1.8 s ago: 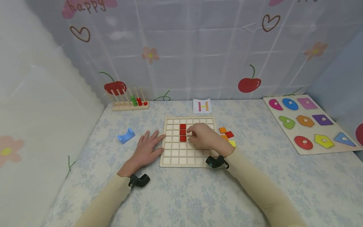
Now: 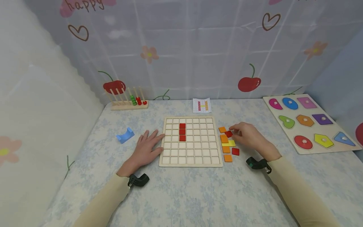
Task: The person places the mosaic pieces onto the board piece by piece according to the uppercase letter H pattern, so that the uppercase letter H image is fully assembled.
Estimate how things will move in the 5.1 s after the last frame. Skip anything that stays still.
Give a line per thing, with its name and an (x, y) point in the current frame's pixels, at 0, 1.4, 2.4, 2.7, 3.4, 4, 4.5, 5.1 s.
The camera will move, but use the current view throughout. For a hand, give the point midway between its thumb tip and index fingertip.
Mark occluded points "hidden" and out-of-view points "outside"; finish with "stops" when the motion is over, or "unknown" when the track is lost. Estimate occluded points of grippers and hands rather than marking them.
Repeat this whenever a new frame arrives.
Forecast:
red square tile: (229, 134) (233, 134) (234, 135) (234, 135) (232, 135) (218, 140) (197, 142) (186, 144)
right hand: (232, 133) (234, 137) (234, 137) (234, 137) (233, 138) (219, 142) (198, 144) (187, 145)

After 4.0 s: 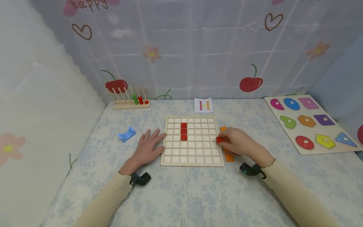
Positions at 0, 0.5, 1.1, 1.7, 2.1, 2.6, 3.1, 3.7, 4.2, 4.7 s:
red square tile: (220, 140) (199, 141) (187, 143) (184, 144) stops
right hand: (221, 142) (200, 143) (189, 145) (186, 144) (185, 144) (184, 145) (185, 145) (185, 145) (185, 145) (189, 143)

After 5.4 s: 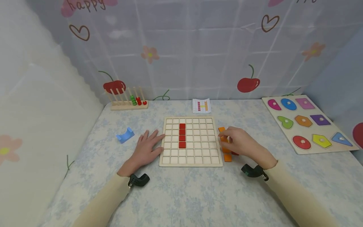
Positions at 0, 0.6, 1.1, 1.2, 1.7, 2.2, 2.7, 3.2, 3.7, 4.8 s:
right hand: (222, 142) (236, 150) (237, 152) stops

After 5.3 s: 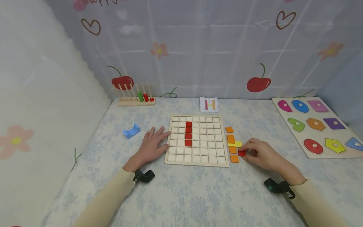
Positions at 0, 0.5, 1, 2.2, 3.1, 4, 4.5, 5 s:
red square tile: (242, 153) (242, 153) (242, 152) (242, 153) (241, 152) (207, 151) (194, 149) (188, 151)
right hand: (243, 155) (243, 154) (243, 155) (244, 155) (242, 154) (209, 152) (196, 150) (191, 151)

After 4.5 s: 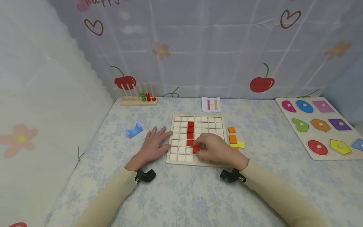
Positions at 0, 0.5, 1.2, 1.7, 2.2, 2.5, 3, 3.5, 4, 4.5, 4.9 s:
right hand: (198, 150) (192, 151) (192, 151) (191, 151) (192, 151) (192, 152) (193, 152) (195, 150) (216, 143) (234, 140) (240, 139)

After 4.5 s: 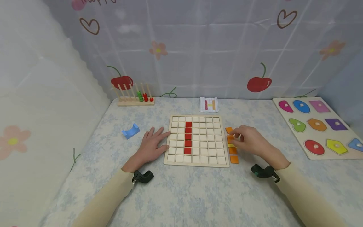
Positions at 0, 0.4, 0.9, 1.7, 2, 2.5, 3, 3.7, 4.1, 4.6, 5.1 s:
right hand: (232, 140) (238, 140) (240, 142) stops

